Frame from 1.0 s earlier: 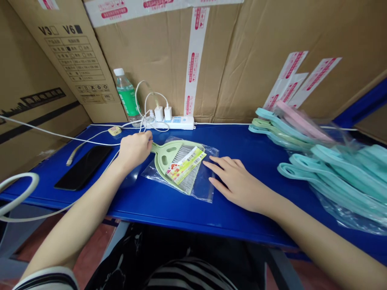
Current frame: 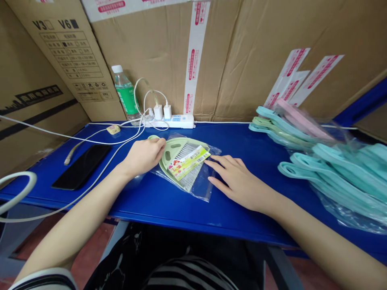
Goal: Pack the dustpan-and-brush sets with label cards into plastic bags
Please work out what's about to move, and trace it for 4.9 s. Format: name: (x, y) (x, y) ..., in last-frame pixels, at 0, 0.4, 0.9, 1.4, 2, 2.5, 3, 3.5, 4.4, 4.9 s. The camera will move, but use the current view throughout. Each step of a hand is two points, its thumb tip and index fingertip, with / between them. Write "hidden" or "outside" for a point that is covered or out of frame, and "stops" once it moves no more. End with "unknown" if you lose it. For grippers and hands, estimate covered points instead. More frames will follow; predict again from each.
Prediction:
green dustpan-and-brush set with label card in clear bag: (183, 160) (184, 160) (184, 160) (183, 157) (181, 155) (181, 154) (181, 154) (181, 154) (185, 154) (186, 153)
left hand: (161, 149)/(160, 150) (170, 154)/(171, 156) (183, 194)/(193, 177) (179, 184)/(184, 190) (174, 186)/(181, 187) (175, 186)/(178, 193) (183, 185)/(178, 190) (172, 181)/(168, 186) (166, 179)/(163, 182) (161, 179)/(160, 181)
right hand: (208, 175)/(201, 164) (208, 175)/(201, 163) (209, 175)/(201, 163) (208, 175)/(200, 164) (209, 175)/(200, 166) (209, 174)/(200, 167) (209, 175)/(200, 166) (214, 169)/(204, 165) (216, 166)/(211, 174) (212, 166)/(209, 173)

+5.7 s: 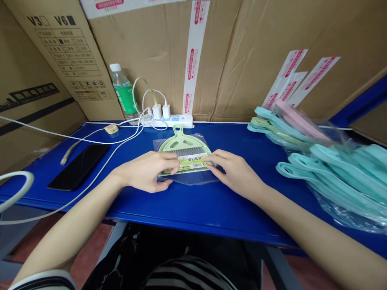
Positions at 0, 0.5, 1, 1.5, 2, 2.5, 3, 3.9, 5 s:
green dustpan-and-brush set with label card in clear bag: (185, 153) (193, 155) stops
left hand: (168, 181)/(169, 179) (171, 172)/(170, 178) (184, 176)/(184, 175) (184, 168)/(184, 166) (181, 167)/(185, 165) (174, 166)/(186, 164) (179, 165)/(183, 167) (181, 168)/(180, 171) (182, 171)/(180, 172)
right hand: (208, 163)/(199, 165) (212, 169)/(205, 169) (209, 170)/(206, 170) (205, 168)/(204, 171) (206, 163)/(205, 171) (206, 163)/(204, 171) (205, 166)/(203, 172) (204, 168)/(204, 176) (205, 171)/(204, 177)

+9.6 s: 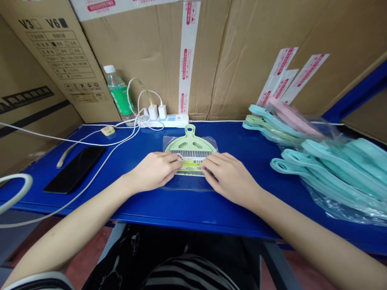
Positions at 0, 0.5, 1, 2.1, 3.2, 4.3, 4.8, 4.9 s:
left hand: (176, 168)/(176, 171) (177, 169)/(176, 172) (176, 169)/(176, 171) (166, 169)/(173, 174) (170, 172)/(167, 178) (168, 174)/(168, 179) stops
right hand: (204, 166)/(203, 173) (203, 166)/(203, 174) (204, 166)/(203, 173) (217, 172)/(206, 176) (215, 172)/(211, 179) (212, 176)/(207, 180) (207, 174)/(206, 179) (207, 173)/(208, 180)

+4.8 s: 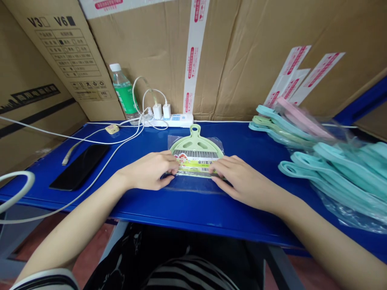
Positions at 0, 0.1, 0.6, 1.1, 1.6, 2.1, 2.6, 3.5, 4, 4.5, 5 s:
left hand: (173, 176)/(172, 181) (172, 176)/(172, 180) (172, 211)/(175, 182) (160, 185)/(174, 183) (175, 179)/(175, 180) (177, 173)/(175, 178) stops
right hand: (213, 175)/(212, 180) (213, 174)/(214, 182) (214, 173)/(215, 182) (214, 174)/(214, 182) (211, 175)/(214, 182) (205, 190)/(213, 182) (209, 182)/(213, 182) (211, 179)/(213, 182) (211, 180)/(213, 183) stops

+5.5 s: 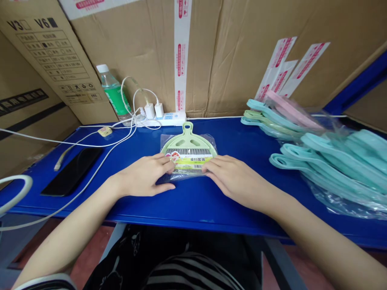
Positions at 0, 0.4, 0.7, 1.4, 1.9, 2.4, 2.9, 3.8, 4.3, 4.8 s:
left hand: (173, 185)/(169, 179) (166, 173)/(167, 177) (169, 168)/(169, 171) (169, 164)/(169, 168) (168, 163)/(169, 165) (166, 164)/(170, 165) (167, 163)/(169, 165) (166, 165)/(169, 166) stops
right hand: (206, 171)/(203, 178) (207, 171)/(203, 176) (208, 167)/(204, 172) (211, 165)/(202, 169) (213, 165)/(199, 166) (215, 167)/(200, 168) (214, 167)/(200, 168) (212, 169)/(199, 170) stops

